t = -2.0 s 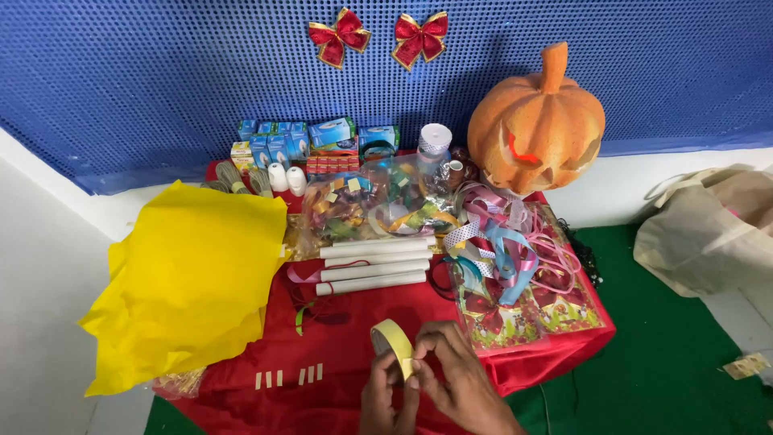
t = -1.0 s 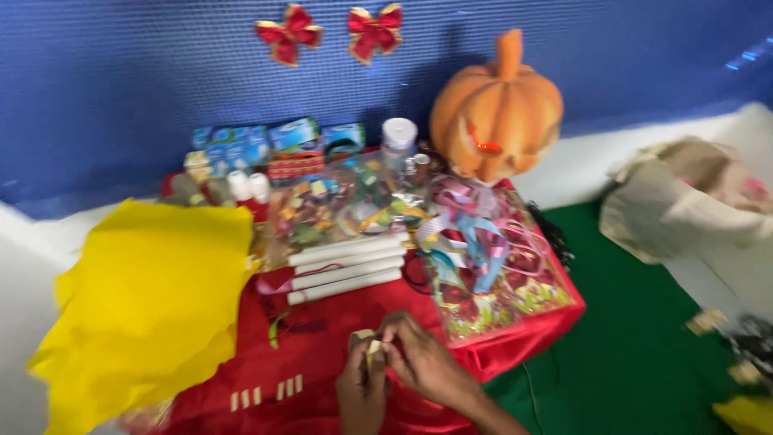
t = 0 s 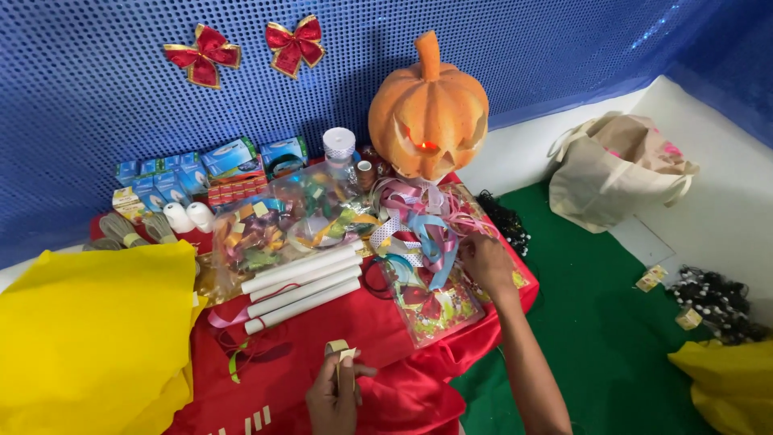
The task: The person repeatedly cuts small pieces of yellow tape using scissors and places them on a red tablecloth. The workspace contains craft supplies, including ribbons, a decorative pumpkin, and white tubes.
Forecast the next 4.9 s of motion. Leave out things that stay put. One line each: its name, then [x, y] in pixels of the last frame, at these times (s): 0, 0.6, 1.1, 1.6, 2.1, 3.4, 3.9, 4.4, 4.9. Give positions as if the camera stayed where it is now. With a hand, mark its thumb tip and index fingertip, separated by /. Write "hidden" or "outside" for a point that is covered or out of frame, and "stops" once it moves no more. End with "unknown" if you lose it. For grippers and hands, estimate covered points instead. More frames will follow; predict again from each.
roll of yellow tape: [339, 362] [340, 364] [338, 362] [339, 365] [323, 378] [330, 405] [328, 407] stops
scissors with black and red handles: hidden hidden hidden [441, 258] [368, 353] [386, 391] stops
left hand: [345, 359]/[358, 353] [345, 358]/[359, 352] [343, 356]/[358, 352] [341, 359]/[357, 355] [324, 361]/[340, 360] [338, 382]/[353, 393] [336, 381]/[353, 395] [336, 381]/[353, 395] [335, 383]/[351, 402]
right hand: [471, 249]/[462, 247] [458, 267]/[455, 262] [460, 252]/[463, 249] [484, 262]/[477, 247] [395, 343]/[401, 346] [408, 421]/[386, 401] [411, 415]/[388, 398] [412, 411]/[384, 392] [410, 410]/[383, 392]

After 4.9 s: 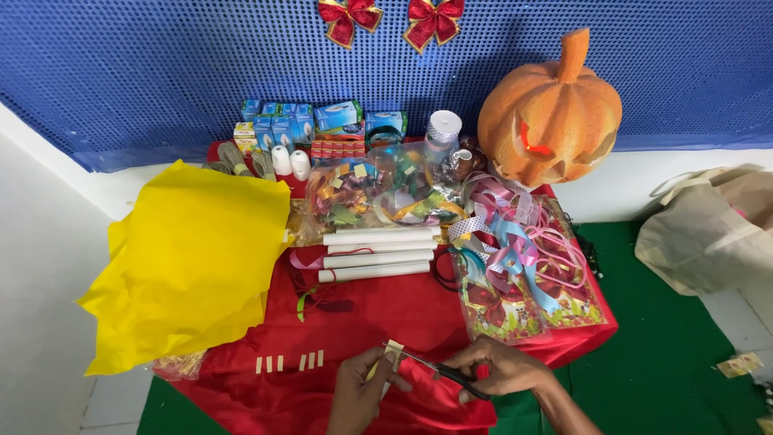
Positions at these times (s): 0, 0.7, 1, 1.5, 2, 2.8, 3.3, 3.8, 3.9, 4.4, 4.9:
roll of yellow tape: [378, 371] [375, 374] [371, 380] [349, 356] [350, 361] [347, 370] [336, 369] [337, 370] [339, 369] [343, 367] [333, 370]
scissors with black and red handles: [446, 372] [442, 371] [444, 360] [436, 361] [433, 368] [428, 340] [408, 322] stops
small cut piece of yellow tape: hidden hidden [398, 333] [387, 352] [383, 356] [396, 376] [396, 376] [396, 376] hidden hidden hidden
left hand: [393, 351]/[403, 373] [391, 353]/[403, 371] [387, 362]/[398, 379] [375, 351]/[367, 336] [375, 352]/[366, 339] [365, 367]/[359, 346] [351, 365]/[347, 345] [349, 367]/[344, 346] [351, 365]/[348, 345] [355, 364]/[351, 342] [344, 366]/[340, 347]
right hand: [459, 401]/[434, 375] [461, 389]/[437, 379] [460, 384]/[443, 366] [463, 370]/[445, 346] [457, 379]/[442, 364] [426, 374]/[441, 353] [433, 327]/[427, 320] [399, 399]/[397, 388] [401, 389]/[396, 372] [396, 382]/[396, 379] [394, 388]/[392, 386]

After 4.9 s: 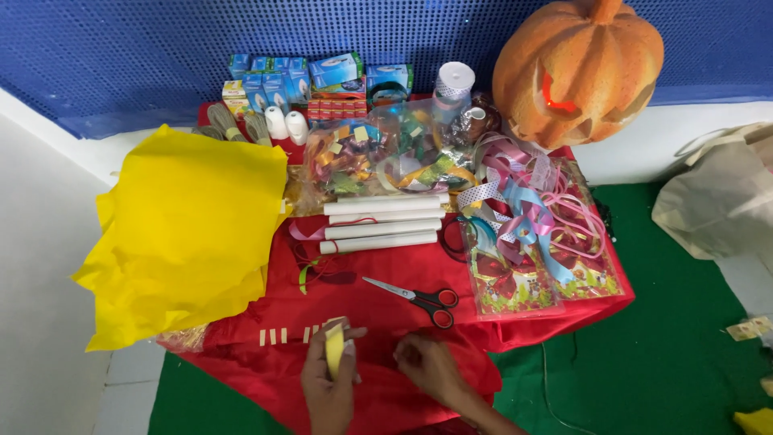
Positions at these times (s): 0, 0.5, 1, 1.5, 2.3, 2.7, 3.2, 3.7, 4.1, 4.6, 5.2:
roll of yellow tape: [337, 347] [267, 368] [277, 365] [283, 360] [274, 363] [294, 362] [289, 361] [288, 364] [286, 363] [287, 362] [307, 338]
left hand: [348, 343]/[344, 323] [270, 364]/[260, 344] [280, 361]/[276, 340] [289, 358]/[285, 335] [279, 361]/[276, 339] [290, 360]/[299, 331] [286, 359]/[293, 331] [287, 361]/[293, 332] [284, 361]/[290, 334] [285, 358]/[290, 330] [308, 334]/[314, 309]
right hand: [400, 360]/[398, 357] [330, 338]/[334, 334] [339, 327]/[346, 324] [348, 324]/[343, 318] [352, 368]/[343, 360] [366, 355]/[357, 346] [305, 369]/[302, 360] [298, 364]/[306, 367] [335, 366]/[331, 364] [308, 358]/[313, 364] [315, 354]/[317, 353]

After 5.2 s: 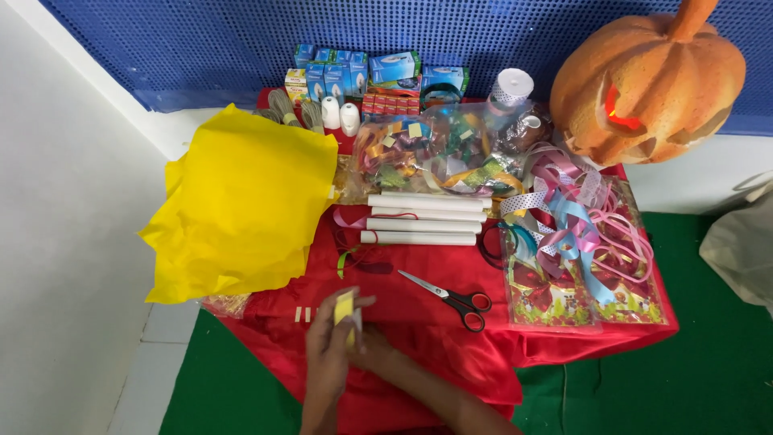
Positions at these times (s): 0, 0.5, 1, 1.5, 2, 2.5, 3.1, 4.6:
roll of yellow tape: [347, 317] [396, 244] [407, 246] [410, 246] stops
left hand: [349, 312]/[356, 290] [400, 246]/[411, 223] [410, 245]/[421, 222] [414, 246]/[430, 223] [415, 246]/[429, 223] [419, 253]/[437, 233] [423, 251]/[442, 227] [418, 249]/[435, 230]
right hand: [341, 338]/[343, 337] [346, 344]/[337, 338] [351, 342]/[347, 336] [349, 339]/[345, 334] [349, 339]/[351, 339] [370, 350]/[358, 334] [351, 341]/[352, 348] [358, 346]/[351, 338]

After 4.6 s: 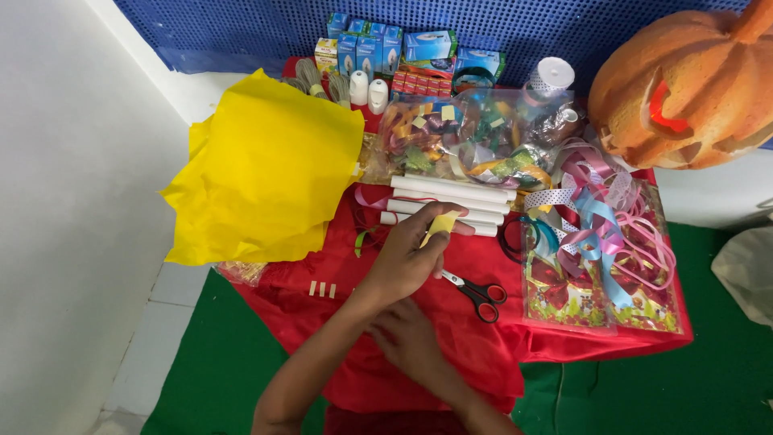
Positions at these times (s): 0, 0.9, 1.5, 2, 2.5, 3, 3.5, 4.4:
roll of yellow tape: [437, 234] [433, 226] [437, 230] [449, 241] [447, 243] [447, 243] [449, 241] [447, 259]
scissors with black and red handles: [466, 285] [466, 285] [466, 285] [466, 285] [466, 285] [473, 288] [475, 293] [512, 261]
left hand: [445, 234]/[464, 215] [437, 229]/[459, 203] [440, 234]/[456, 208] [451, 251]/[462, 228] [453, 243]/[462, 234] [450, 228]/[463, 237] [457, 229]/[469, 237] [461, 238]/[469, 240]
right hand: [370, 325]/[364, 317] [393, 282]/[386, 265] [485, 242]/[480, 229] [465, 227]/[461, 221] [464, 230]/[460, 225] [484, 304]/[482, 286] [492, 315]/[493, 299] [527, 300]/[516, 263]

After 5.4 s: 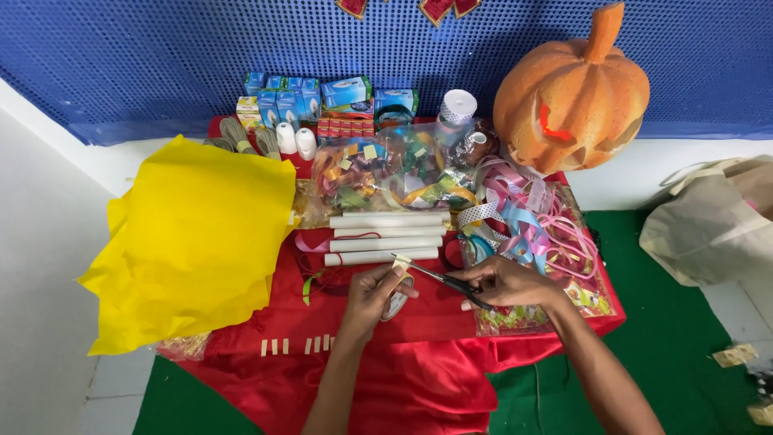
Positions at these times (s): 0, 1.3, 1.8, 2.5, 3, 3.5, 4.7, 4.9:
roll of yellow tape: [391, 294] [391, 295] [387, 301] [374, 302] [377, 309] [384, 314] [349, 306] [336, 293]
scissors with black and red handles: [449, 282] [449, 282] [448, 281] [444, 279] [436, 294] stops
small cut piece of yellow tape: hidden hidden [401, 260] [390, 265] hidden hidden [389, 308] [355, 335]
left hand: [400, 271]/[410, 268] [401, 273]/[409, 270] [399, 277]/[410, 277] [388, 280]/[398, 284] [395, 297]/[404, 302] [407, 310]/[403, 327] [367, 303]/[375, 311] [347, 273]/[360, 291]
right hand: [465, 307]/[451, 287] [464, 304]/[451, 282] [469, 301]/[455, 280] [461, 310]/[457, 288] [458, 308]/[449, 286] [413, 293]/[397, 290] [395, 311]/[395, 307] [361, 331]/[355, 333]

